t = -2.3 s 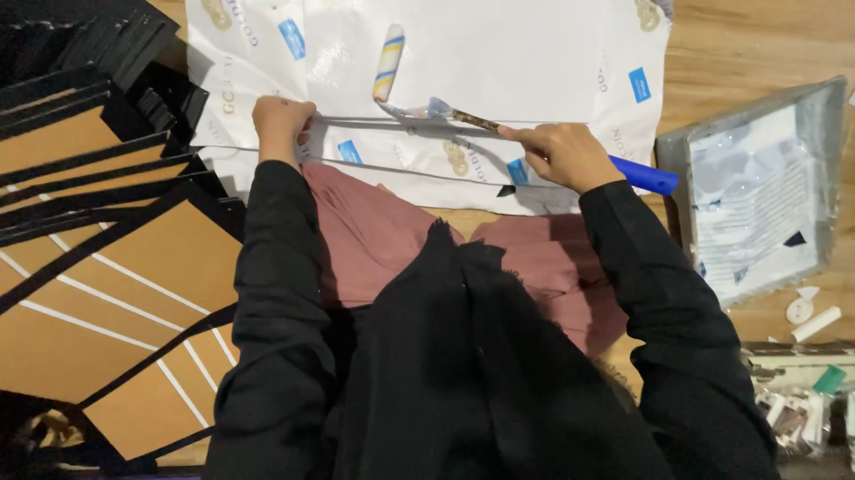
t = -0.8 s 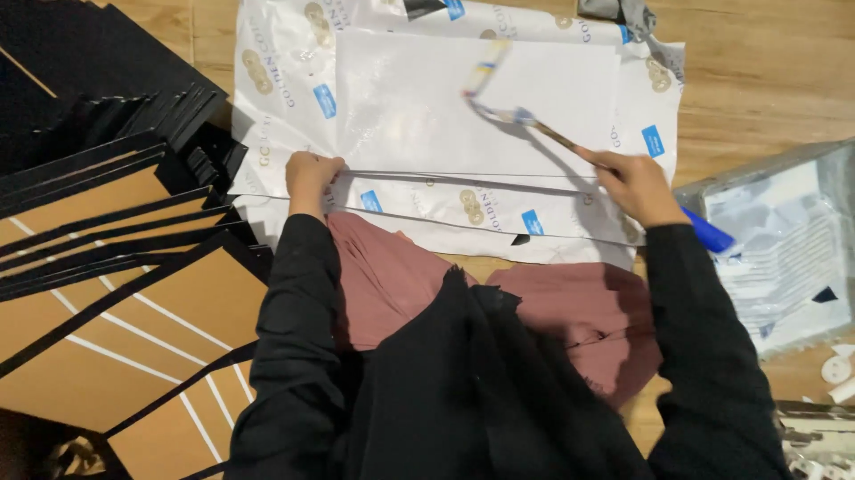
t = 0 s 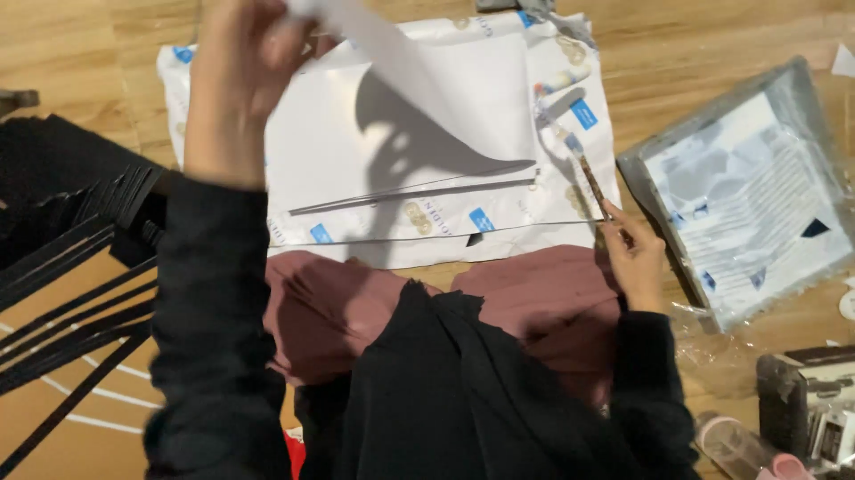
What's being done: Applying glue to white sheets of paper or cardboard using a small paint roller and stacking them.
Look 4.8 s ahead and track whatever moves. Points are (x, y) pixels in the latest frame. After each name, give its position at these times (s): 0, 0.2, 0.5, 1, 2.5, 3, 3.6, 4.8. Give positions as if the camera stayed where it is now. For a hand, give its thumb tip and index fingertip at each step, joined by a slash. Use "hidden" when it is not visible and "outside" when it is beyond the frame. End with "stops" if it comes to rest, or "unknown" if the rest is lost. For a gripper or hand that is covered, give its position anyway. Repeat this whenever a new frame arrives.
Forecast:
small paint roller with blue handle: (592, 180) (631, 173) (636, 182) (746, 249) (501, 179) (393, 194) (405, 174) (539, 162)
white paper sheet: (414, 80) (372, 59) (312, 29) outside hidden hidden hidden hidden
right hand: (609, 228)/(606, 203) (638, 225)/(640, 197) (638, 225)/(646, 197) (758, 294)/(751, 267) (548, 192)/(519, 179) (436, 196)/(400, 186) (446, 183)/(421, 175) (580, 189)/(566, 173)

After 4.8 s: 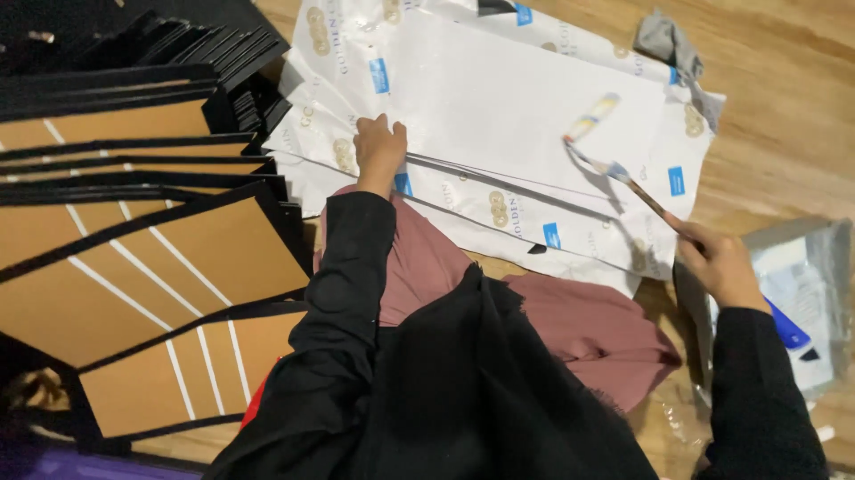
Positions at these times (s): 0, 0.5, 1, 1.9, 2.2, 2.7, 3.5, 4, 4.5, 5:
small paint roller with blue handle: (651, 203) (631, 248) (755, 408) (680, 190) (658, 166) (604, 246) (525, 195) (618, 212) (669, 200) (679, 189)
white paper sheet: (521, 104) (520, 106) (519, 102) (513, 103) (509, 99) (512, 107) (516, 117) (513, 115) (519, 108) (634, 86)
left hand: (397, 124)/(384, 119) (391, 134)/(371, 117) (389, 133)/(377, 138) (378, 134)/(377, 129) (374, 130)/(372, 125) (369, 128)/(368, 124) (373, 134)/(376, 132) (367, 130)/(364, 128) (377, 116)/(373, 111) outside
right hand: (680, 241)/(671, 222) (654, 296)/(647, 274) (767, 453)/(762, 426) (695, 224)/(688, 205) (663, 211)/(661, 193) (627, 294)/(616, 268) (575, 231)/(548, 204) (646, 256)/(634, 235) (686, 244)/(679, 222) (678, 227)/(675, 200)

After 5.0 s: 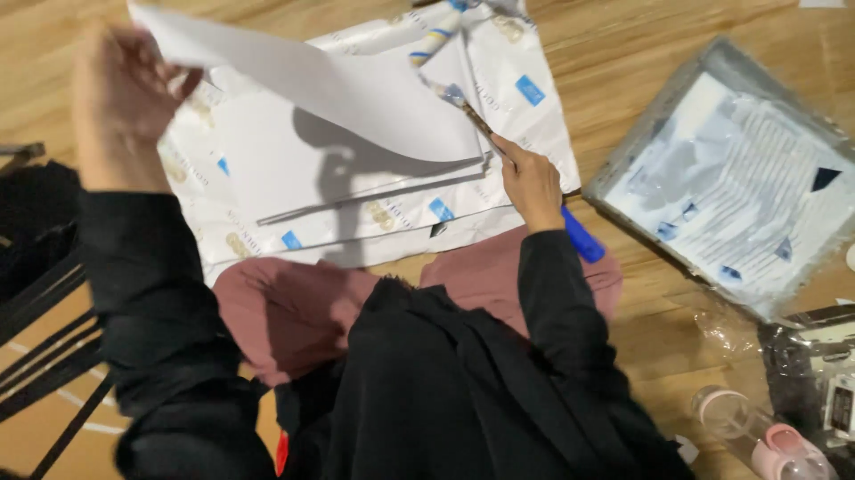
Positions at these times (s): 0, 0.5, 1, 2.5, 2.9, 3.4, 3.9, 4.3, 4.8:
small paint roller with blue handle: (481, 124) (630, 58) (674, 62) (752, 252) (522, 191) (439, 163) (297, 128) (265, 133) (291, 187)
white paper sheet: (314, 167) (314, 167) (314, 167) (314, 167) (314, 167) (289, 160) (292, 153) (301, 135) (335, 141)
right hand: (505, 158)/(488, 135) (603, 106)/(618, 87) (632, 101)/(648, 91) (785, 300)/(773, 267) (569, 224)/(550, 206) (478, 174)/(459, 166) (338, 123)/(322, 126) (305, 130)/(293, 130) (333, 193)/(322, 188)

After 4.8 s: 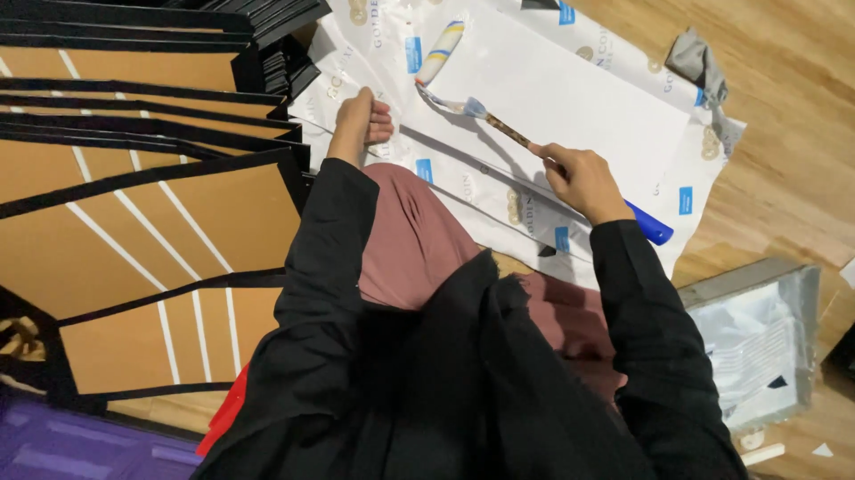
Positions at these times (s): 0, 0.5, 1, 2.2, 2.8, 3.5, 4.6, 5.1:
small paint roller with blue handle: (510, 132) (496, 169) (501, 205) (601, 205) (624, 163) (670, 231) (658, 282) (751, 332)
white paper sheet: (545, 104) (545, 104) (545, 104) (588, 127) (590, 128) (578, 122) (586, 136) (586, 44)
left hand: (371, 96)/(388, 110) (341, 85)/(366, 97) (360, 75)/(370, 87) (445, 146)/(419, 147) (452, 153)/(431, 151) (451, 146)/(424, 123) (445, 148)/(439, 145) unknown
right hand: (550, 170)/(539, 157) (544, 210)/(520, 188) (541, 246)/(521, 223) (621, 253)/(613, 235) (625, 205)/(625, 189) (658, 267)/(658, 253) (648, 320)/(650, 302) (718, 373)/(737, 358)

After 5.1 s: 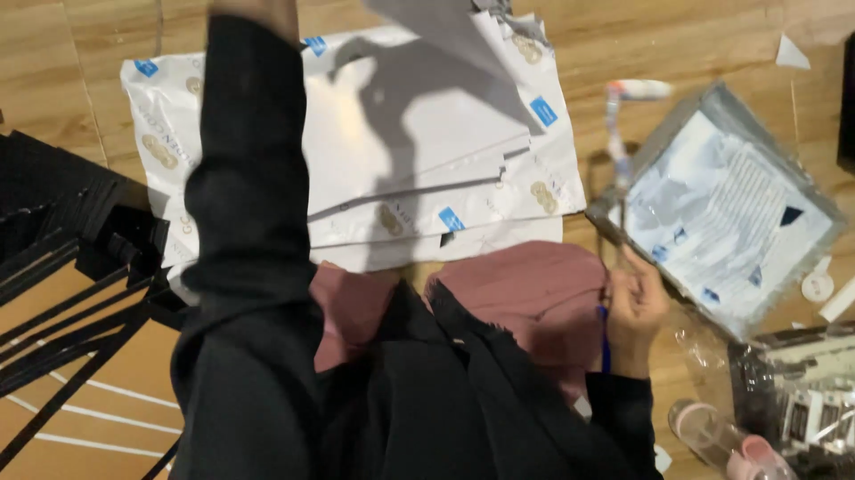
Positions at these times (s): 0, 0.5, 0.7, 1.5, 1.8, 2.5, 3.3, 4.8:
small paint roller with blue handle: (623, 213) (766, 286) (772, 285) (690, 330) (691, 267) (677, 295) (362, 199) (405, 172)
white paper sheet: (328, 68) outside outside (287, 4) hidden hidden hidden hidden
white paper sheet: (381, 133) (381, 133) (381, 133) (381, 133) (381, 133) (381, 133) (381, 133) (378, 110)
grey glue tray: (719, 211) (719, 211) (719, 211) (719, 211) (689, 219) (695, 214) stops
right hand: (619, 272)/(626, 247) (740, 312)/(752, 295) (736, 314)/(743, 298) (711, 387)/(709, 360) (702, 317)/(699, 295) (686, 339)/(679, 323) (411, 208)/(388, 197) (440, 197)/(427, 185)

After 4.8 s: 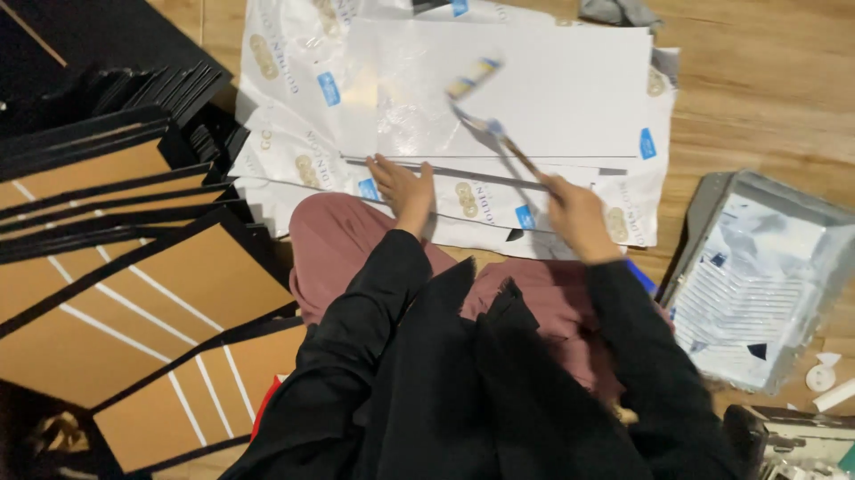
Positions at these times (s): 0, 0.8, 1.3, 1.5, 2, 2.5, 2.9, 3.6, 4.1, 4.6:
small paint roller with blue handle: (524, 160) (611, 226) (567, 203) (643, 249) (593, 148) (623, 157) (623, 134) (591, 188) (519, 104) (574, 233)
white paper sheet: (510, 91) (501, 92) (470, 94) (467, 102) (475, 95) (469, 96) (463, 85) (474, 92) stops
left hand: (426, 167)/(379, 159) (388, 138)/(372, 139) (335, 139)/(324, 138) (335, 137)/(330, 139) (339, 140)/(332, 137) (333, 142)/(331, 143) (332, 137)/(330, 136) (337, 144)/(338, 146) (335, 137)/(338, 137) (332, 135)/(331, 128)
right hand: (551, 196)/(541, 180) (629, 265)/(616, 248) (604, 239)/(589, 216) (684, 287)/(666, 269) (624, 176)/(614, 162) (632, 192)/(629, 176) (640, 170)/(634, 155) (619, 220)/(614, 202) (544, 136)/(534, 124) (601, 273)/(594, 257)

